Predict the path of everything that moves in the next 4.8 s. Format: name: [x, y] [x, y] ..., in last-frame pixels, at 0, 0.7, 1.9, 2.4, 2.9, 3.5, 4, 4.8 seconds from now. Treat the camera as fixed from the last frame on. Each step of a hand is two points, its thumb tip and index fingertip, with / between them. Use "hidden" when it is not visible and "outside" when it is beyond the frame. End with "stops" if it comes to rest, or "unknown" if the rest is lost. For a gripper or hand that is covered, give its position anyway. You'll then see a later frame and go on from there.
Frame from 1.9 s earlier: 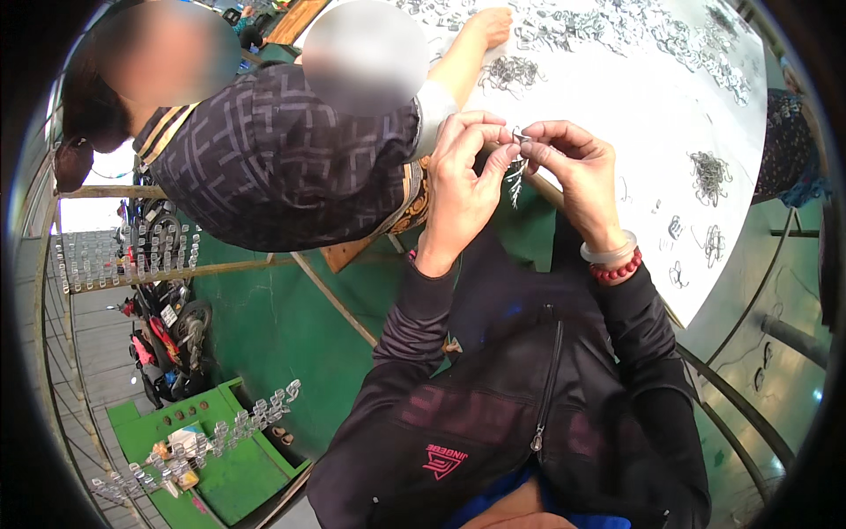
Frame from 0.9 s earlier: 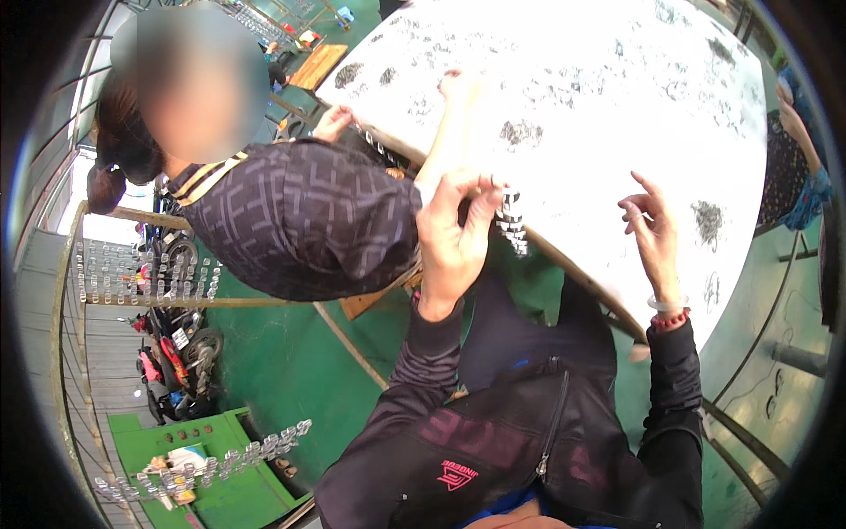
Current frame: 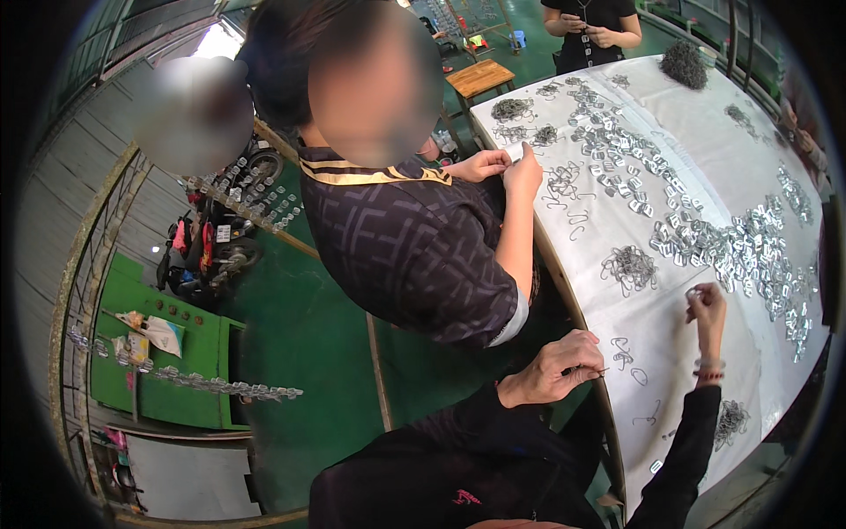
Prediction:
long chain of silver buckles and wire hooks: [595, 372] [611, 374] [563, 423] [582, 415] [601, 407] [259, 510] [185, 431] [184, 375]
silver metal buckle: [693, 294] [625, 361] hidden hidden hidden hidden hidden hidden
left hand: [600, 375]/[597, 368] [610, 377]/[606, 371] [625, 276]/[623, 277] [601, 382]/[603, 374] [601, 417]/[598, 411] [90, 412]/[91, 402] [100, 388]/[101, 378] [73, 336]/[75, 330]
right hand: [691, 294]/[694, 290] [628, 372]/[635, 368] [576, 428]/[579, 424] [599, 416]/[600, 416] [615, 409]/[614, 407] [569, 324]/[565, 318] [584, 336]/[581, 329] [581, 339]/[576, 331]

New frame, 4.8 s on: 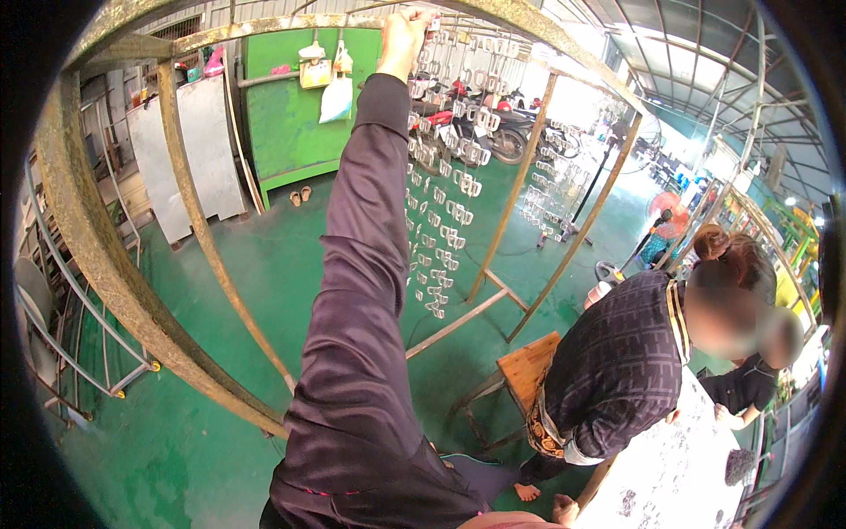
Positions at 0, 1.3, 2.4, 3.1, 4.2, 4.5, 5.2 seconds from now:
left hand: [422, 14]/[428, 17] outside outside outside [615, 497]/[614, 496] [584, 528]/[585, 528] outside
right hand: [554, 502]/[557, 495] outside outside outside outside outside outside

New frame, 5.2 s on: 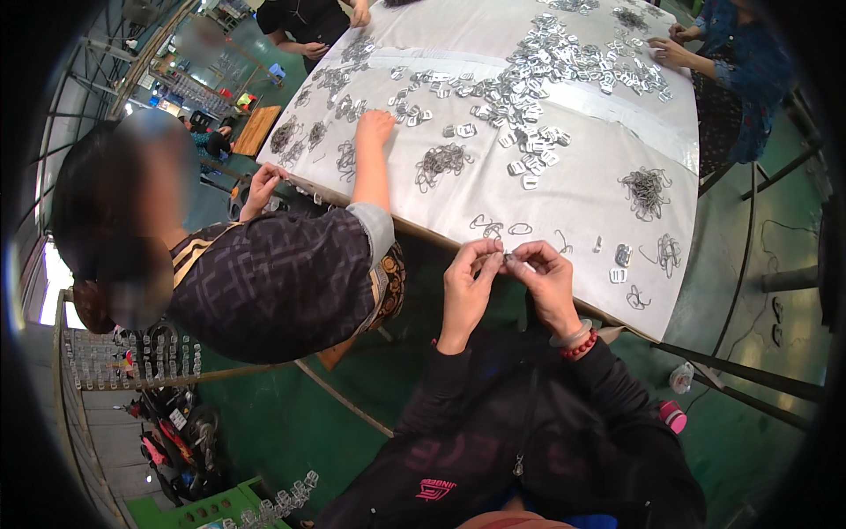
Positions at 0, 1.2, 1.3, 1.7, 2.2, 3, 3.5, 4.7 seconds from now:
short chain of silver buckles and wire hooks: [506, 261] [503, 256] [504, 251] [506, 236] [507, 252] [493, 267] [493, 274] [488, 267]
left hand: [499, 256]/[499, 249] [497, 262]/[495, 258] [498, 263]/[496, 258] [490, 245]/[485, 232] [418, 189]/[417, 191] [489, 282]/[486, 272] [487, 278]/[487, 273] [486, 274]/[483, 269]
right hand: [511, 262]/[514, 254] [513, 252]/[509, 237] [515, 252]/[509, 239] [519, 240]/[515, 228] [521, 259]/[517, 247] [504, 276]/[500, 259] [547, 202]/[537, 191] [498, 256]/[495, 247]

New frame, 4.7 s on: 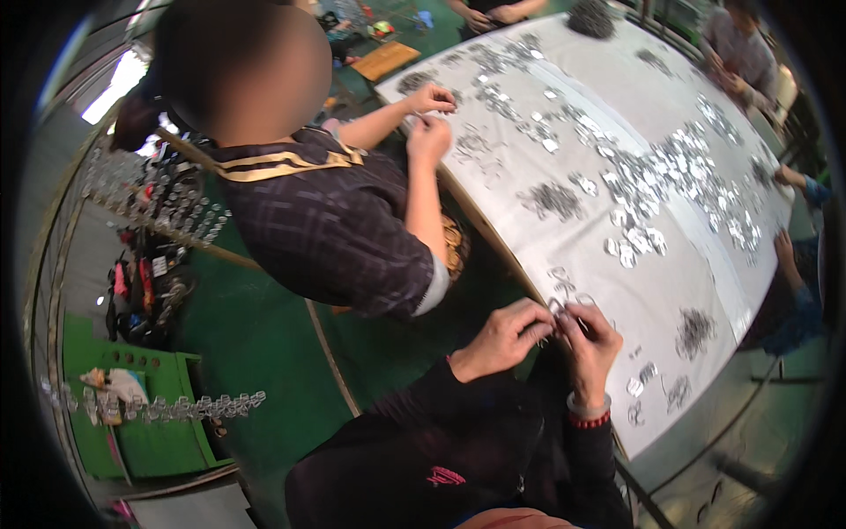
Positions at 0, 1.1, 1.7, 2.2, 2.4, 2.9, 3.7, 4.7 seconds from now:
short chain of silver buckles and wire hooks: [551, 321] [543, 341] [553, 328] [529, 340] [527, 336] [553, 329] [527, 348] [562, 344]
silver metal buckle: hidden hidden hidden [629, 253] [622, 243] [555, 321] hidden hidden
left hand: [547, 326]/[547, 321] [541, 214]/[538, 213] [550, 334]/[546, 326] [525, 334]/[523, 329] [522, 334]/[522, 327] [543, 337]/[543, 330] [496, 185]/[489, 184] [554, 349]/[548, 344]
right hand: [565, 318]/[567, 308] [554, 345]/[557, 336] [553, 336]/[555, 327] [627, 249]/[634, 259] [620, 242]/[626, 246] [562, 329]/[565, 321] [540, 354]/[543, 344] [569, 345]/[572, 338]

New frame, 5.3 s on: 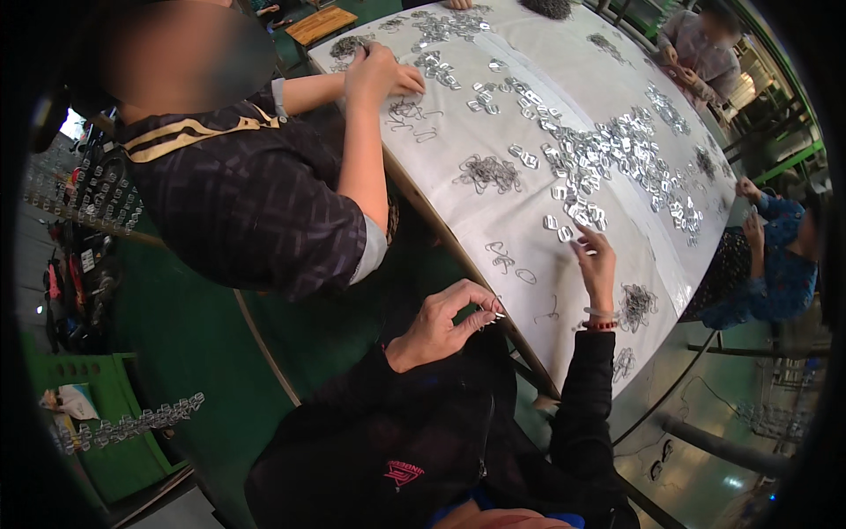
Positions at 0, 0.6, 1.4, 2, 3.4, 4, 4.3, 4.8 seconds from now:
short chain of silver buckles and wire hooks: [494, 316] [498, 298] [478, 313] [488, 325] [480, 295] [465, 314] [487, 311] [473, 309]
silver metal buckle: [566, 234] [510, 282] hidden hidden hidden hidden hidden hidden
silver metal buckle: [550, 222] [550, 222] [550, 222] [550, 222] [550, 222] [520, 272] [490, 301] hidden
left hand: [494, 314]/[490, 308] [487, 308]/[483, 301] [463, 234]/[462, 233] [448, 156]/[449, 150] [470, 292]/[463, 287] [469, 307]/[467, 304] [481, 318]/[480, 312] [445, 166]/[445, 165]
right hand: [573, 244]/[577, 229] [517, 279]/[513, 268] [495, 324]/[499, 316] [499, 329]/[503, 321] [548, 242]/[545, 220] [526, 272]/[527, 272] [501, 309]/[500, 301] [484, 317]/[483, 311]

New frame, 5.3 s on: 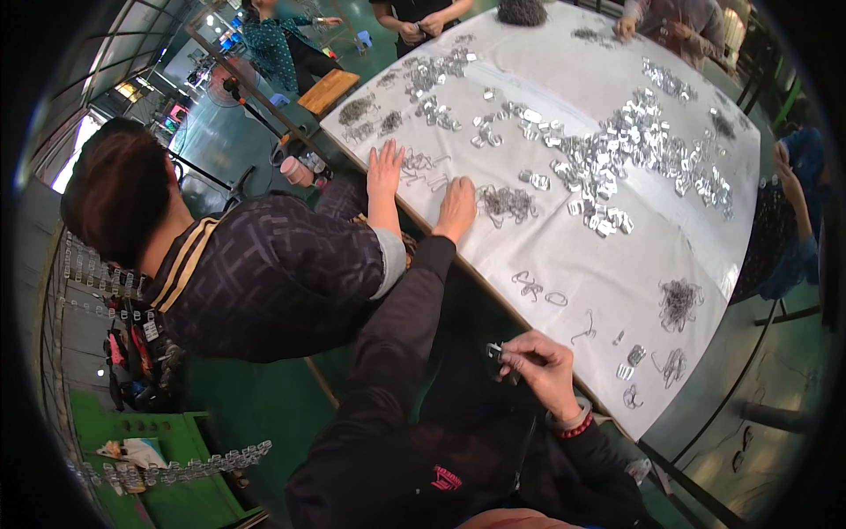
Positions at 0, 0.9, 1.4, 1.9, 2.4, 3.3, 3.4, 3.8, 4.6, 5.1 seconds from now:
short chain of silver buckles and wire hooks: [496, 352] [493, 353] [499, 347] [494, 347] [517, 321] [503, 343] [503, 343] [512, 337] [504, 337] [504, 331]
silver metal buckle: hidden hidden hidden [607, 220] [519, 311] hidden hidden hidden hidden hidden
left hand: [471, 193]/[468, 190] [492, 302]/[489, 297] [496, 343]/[493, 339] [488, 344]/[489, 338] [506, 330]/[507, 322] [503, 212]/[505, 206] [504, 213]/[504, 209] [511, 251]/[508, 251] [498, 332]/[497, 327] [500, 327]/[496, 324]
right hand: [507, 358]/[504, 352] [506, 353]/[506, 345] [505, 350]/[502, 341] [601, 221]/[613, 226] [528, 317]/[529, 308] [509, 351]/[509, 343] [511, 349]/[511, 341] [519, 340]/[519, 329] [600, 274]/[600, 258] [620, 222]/[630, 221]

